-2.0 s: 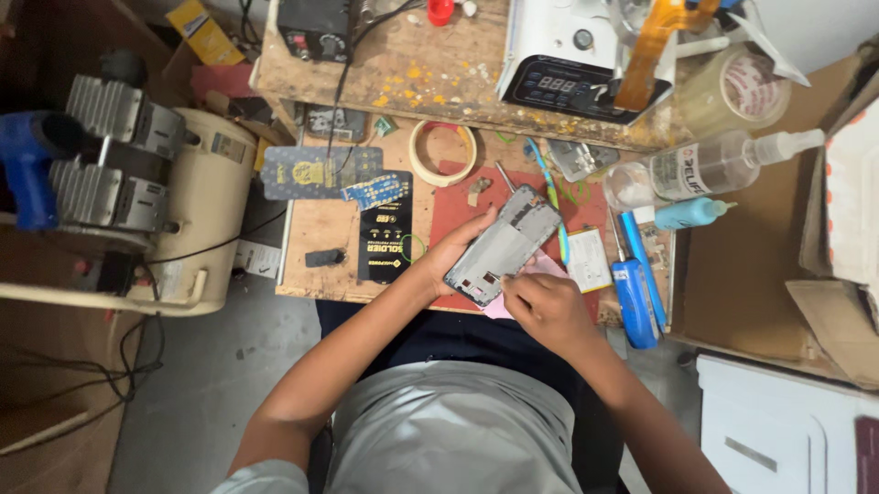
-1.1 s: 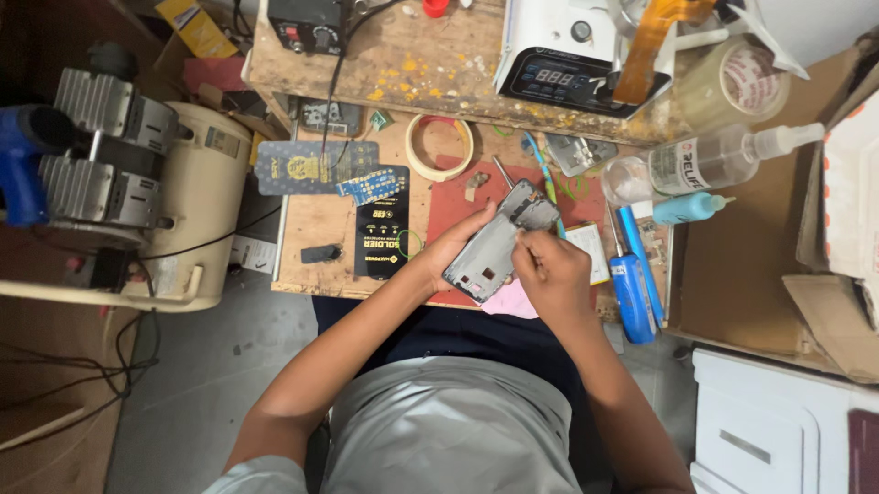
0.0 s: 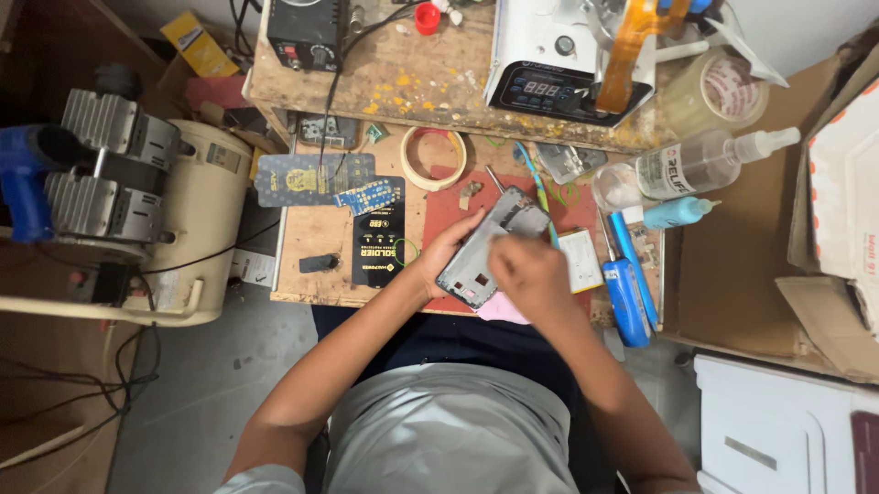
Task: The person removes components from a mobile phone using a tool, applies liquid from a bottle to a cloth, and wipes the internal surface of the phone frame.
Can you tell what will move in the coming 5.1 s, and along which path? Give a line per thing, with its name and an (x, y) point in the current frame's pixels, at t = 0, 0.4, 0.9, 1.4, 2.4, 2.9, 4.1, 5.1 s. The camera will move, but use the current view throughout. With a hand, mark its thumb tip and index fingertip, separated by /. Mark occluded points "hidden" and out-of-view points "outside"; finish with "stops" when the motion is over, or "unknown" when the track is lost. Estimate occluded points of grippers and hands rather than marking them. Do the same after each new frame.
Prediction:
grey phone frame: (492, 247) (489, 248) (494, 246) (494, 247) (492, 248) (494, 252) (511, 209) (385, 158)
small thin metal blade tool: (490, 245) (505, 224) (491, 243) hidden hidden hidden (532, 277) (565, 294)
left hand: (479, 208)/(511, 222) (479, 209)/(515, 225) (480, 210)/(515, 229) (478, 210)/(515, 226) (480, 214)/(518, 229) (480, 214)/(520, 237) (502, 251)/(507, 201) (348, 165)/(415, 146)
right hand: (499, 241)/(505, 244) (517, 219)/(523, 223) (480, 271)/(486, 271) (463, 293)/(465, 291) (479, 309)/(481, 301) (505, 315)/(503, 310) (534, 285)/(536, 283) (605, 450)/(584, 439)

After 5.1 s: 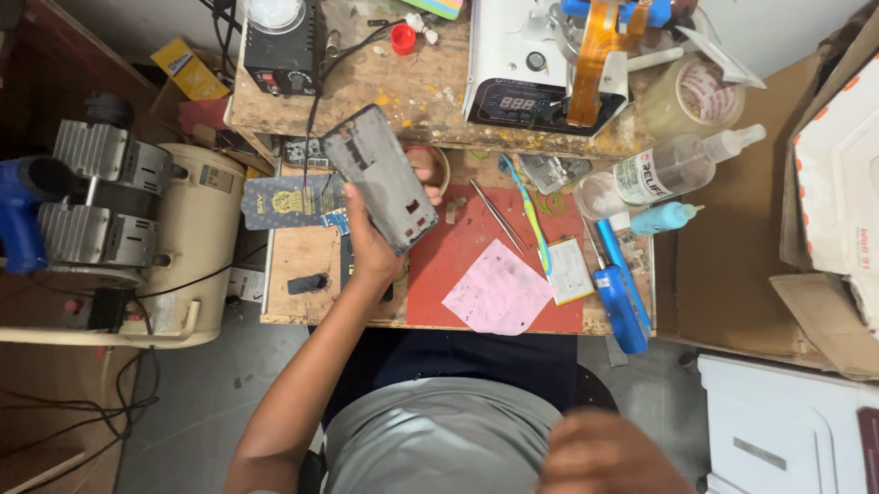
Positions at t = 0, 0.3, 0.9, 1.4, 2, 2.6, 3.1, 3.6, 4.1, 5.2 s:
grey phone frame: (379, 178) (375, 174) (345, 169) (443, 207) (469, 223) stops
small thin metal blade tool: (559, 310) (569, 315) (563, 294) (525, 282) (490, 288) (494, 253) (491, 252) (493, 255) (494, 259) (526, 246)
left hand: (343, 187)/(409, 165) (335, 182)/(402, 160) (303, 178)/(372, 154) (406, 194)/(471, 199) (433, 212)/(490, 212) (438, 211)/(491, 211) (435, 208)/(494, 212) (491, 261)/(504, 239) (485, 245)/(500, 235) (494, 261)/(501, 232)
right hand: (597, 469)/(577, 458) (567, 333)/(561, 321) (565, 303)/(563, 301) (532, 293)/(532, 286) (486, 287)/(491, 286) (491, 258)/(497, 254) (495, 261)/(498, 258) (502, 262)/(499, 258) (498, 265)/(498, 260) (533, 257)/(533, 248)

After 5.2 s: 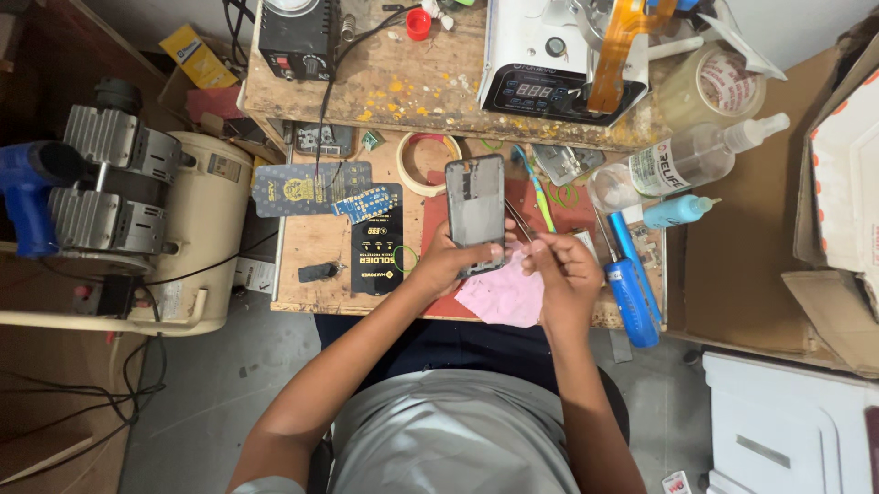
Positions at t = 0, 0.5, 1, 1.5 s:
small thin metal blade tool: (530, 236) (563, 238) (597, 237) (612, 231)
right hand: (536, 247)/(537, 238) (570, 238)/(571, 232) (596, 239)/(601, 234) (613, 239)/(621, 233)

